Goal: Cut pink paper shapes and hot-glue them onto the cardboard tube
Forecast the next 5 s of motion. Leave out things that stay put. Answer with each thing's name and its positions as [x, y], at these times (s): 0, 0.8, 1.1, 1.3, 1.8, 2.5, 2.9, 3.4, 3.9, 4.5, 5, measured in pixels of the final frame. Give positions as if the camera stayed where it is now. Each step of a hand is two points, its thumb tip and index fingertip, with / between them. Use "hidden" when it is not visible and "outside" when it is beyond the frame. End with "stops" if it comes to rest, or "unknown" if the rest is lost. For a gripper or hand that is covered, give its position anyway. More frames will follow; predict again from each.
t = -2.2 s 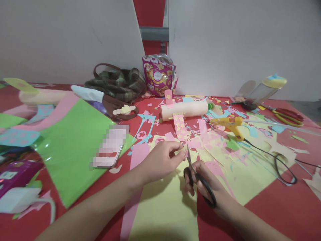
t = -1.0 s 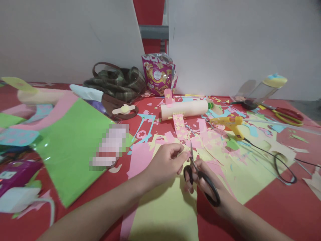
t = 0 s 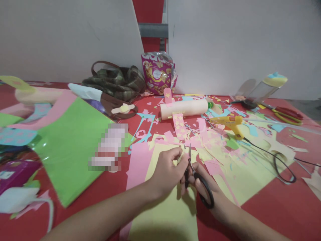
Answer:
black-handled scissors: [193, 171] [193, 172] [192, 173] [191, 173] [192, 173] [191, 173] [190, 173] [191, 169] [210, 158] [209, 159] [212, 158]
small pink and yellow paper cutout: [184, 153] [184, 155] [185, 155] [185, 155] [185, 155] [185, 155] [184, 155] [183, 156] [193, 167] [192, 166] [194, 163]
left hand: [189, 154]/[182, 168] [190, 156]/[185, 169] [187, 157]/[182, 170] [187, 156]/[180, 171] [187, 156]/[181, 171] [184, 156]/[178, 172] [185, 157]/[178, 174] [182, 156]/[176, 168] [192, 170]/[184, 178] [190, 168]/[186, 175] [195, 166]/[190, 177]
right hand: [196, 178]/[192, 182] [193, 179]/[191, 180] [192, 181]/[190, 180] [192, 182]/[188, 177] [193, 181]/[185, 181] [194, 184]/[186, 183] [192, 184]/[187, 186] [190, 179]/[192, 178] [197, 168]/[207, 161] [196, 168]/[207, 162] [198, 167]/[209, 161]

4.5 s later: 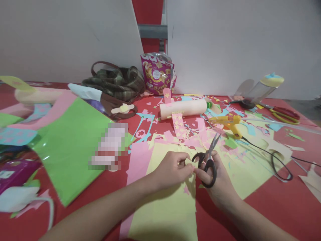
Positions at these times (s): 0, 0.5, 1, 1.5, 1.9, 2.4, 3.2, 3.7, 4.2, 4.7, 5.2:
black-handled scissors: [208, 157] [210, 157] [194, 166] [193, 169] [193, 170] [193, 170] [193, 169] [192, 169] [192, 169] [193, 167] [190, 171]
small pink and yellow paper cutout: [191, 164] [193, 162] [177, 139] [183, 146] [184, 146] [183, 147] [183, 146] [181, 144] [182, 146] [183, 148] [183, 151]
left hand: [189, 166]/[185, 173] [193, 164]/[189, 175] [180, 141]/[176, 151] [185, 148]/[179, 159] [185, 150]/[180, 160] [185, 150]/[178, 159] [185, 149]/[179, 159] [184, 149]/[177, 158] [186, 150]/[181, 160] [188, 151]/[185, 162] [186, 154]/[184, 165]
right hand: [195, 167]/[205, 160] [196, 165]/[208, 160] [199, 183]/[194, 173] [206, 192]/[193, 179] [206, 191]/[193, 178] [207, 186]/[193, 178] [202, 184]/[193, 179] [202, 184]/[195, 179] [203, 181]/[196, 177] [200, 179]/[193, 178] [195, 179]/[191, 180]

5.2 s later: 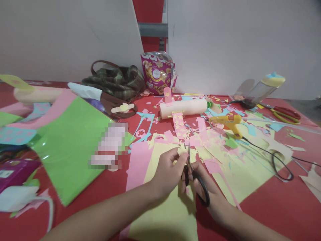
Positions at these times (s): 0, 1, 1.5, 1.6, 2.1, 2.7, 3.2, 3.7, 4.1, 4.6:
black-handled scissors: [191, 171] [189, 171] [190, 170] [194, 166] [207, 158] stops
small pink and yellow paper cutout: [183, 151] [182, 152] [183, 153] [183, 154] [192, 163] [193, 166] [196, 164] stops
left hand: [187, 153]/[184, 165] [186, 155]/[181, 167] [185, 154]/[183, 166] [186, 155]/[183, 166] [194, 167]/[187, 177] [191, 160]/[187, 170] [195, 164]/[187, 173] [194, 164]/[189, 175] [193, 164]/[187, 176] [193, 164]/[185, 174]
right hand: [196, 179]/[192, 180] [189, 178]/[189, 181] [187, 177]/[193, 174] [191, 174]/[198, 170] [197, 167]/[207, 159] [196, 167]/[207, 161] [197, 165]/[207, 159] stops

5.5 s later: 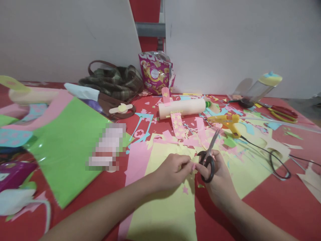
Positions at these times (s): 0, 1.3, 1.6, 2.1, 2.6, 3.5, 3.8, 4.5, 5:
black-handled scissors: [208, 156] [191, 169] [191, 171] [192, 171] [191, 171] [191, 172] [190, 172] [191, 171] [193, 168]
small pink and yellow paper cutout: [194, 166] [178, 139] [181, 143] [182, 147] [183, 148] [182, 147] [181, 146] [182, 147] [184, 148]
left hand: [191, 164]/[187, 175] [177, 142]/[169, 153] [180, 148]/[170, 157] [181, 151]/[171, 160] [182, 151]/[170, 159] [180, 151]/[171, 161] [180, 151]/[170, 160] [182, 152]/[172, 161] [186, 150]/[175, 161]
right hand: [197, 163]/[207, 159] [200, 187]/[191, 175] [203, 193]/[191, 178] [203, 193]/[191, 178] [205, 191]/[192, 179] [200, 187]/[192, 180] [201, 187]/[193, 180] [201, 184]/[194, 178] [205, 183]/[194, 176]

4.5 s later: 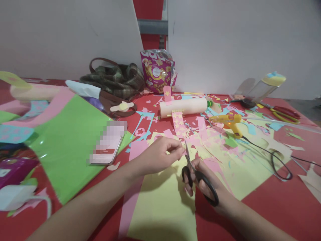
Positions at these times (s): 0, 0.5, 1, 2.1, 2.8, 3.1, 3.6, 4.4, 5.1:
black-handled scissors: [193, 170] [195, 167] [195, 166] [192, 172] [192, 175] [193, 176] [192, 175] [190, 169] [208, 157]
small pink and yellow paper cutout: [184, 146] [186, 147] [187, 147] [186, 154] [188, 155] [189, 158] [187, 156] [184, 152] [195, 166]
left hand: [184, 151]/[173, 160] [187, 149]/[177, 160] [188, 149]/[180, 161] [187, 155]/[182, 173] [186, 156]/[181, 173] [186, 158]/[182, 175] [186, 157]/[181, 174] [185, 154]/[178, 168] [192, 172]/[183, 179]
right hand: [203, 183]/[196, 177] [207, 182]/[195, 175] [204, 178]/[195, 175] [193, 180]/[189, 181] [190, 179]/[189, 179] [192, 181]/[189, 180] [191, 179]/[189, 180] [190, 175]/[196, 176] [194, 168]/[205, 159]

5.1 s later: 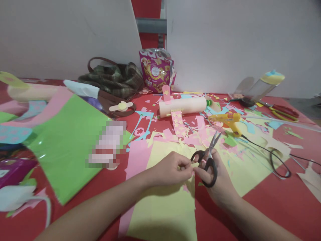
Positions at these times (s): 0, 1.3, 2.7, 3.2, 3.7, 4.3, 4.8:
black-handled scissors: [207, 156] [208, 155] [208, 155] [208, 155] [208, 155] [208, 155] [192, 167]
small pink and yellow paper cutout: [194, 165] [193, 164] [193, 164] [192, 166] [193, 165] [193, 165] [179, 139]
left hand: [191, 171]/[182, 178] [192, 162]/[188, 173] [192, 163]/[188, 174] [191, 162]/[189, 177] [193, 163]/[190, 176] [192, 163]/[187, 175] [179, 140]/[175, 152]
right hand: [194, 167]/[204, 158] [196, 163]/[204, 157] [196, 163]/[205, 158] [196, 162]/[205, 158] [196, 163]/[205, 157] [196, 163]/[205, 158] [197, 185]/[194, 172]

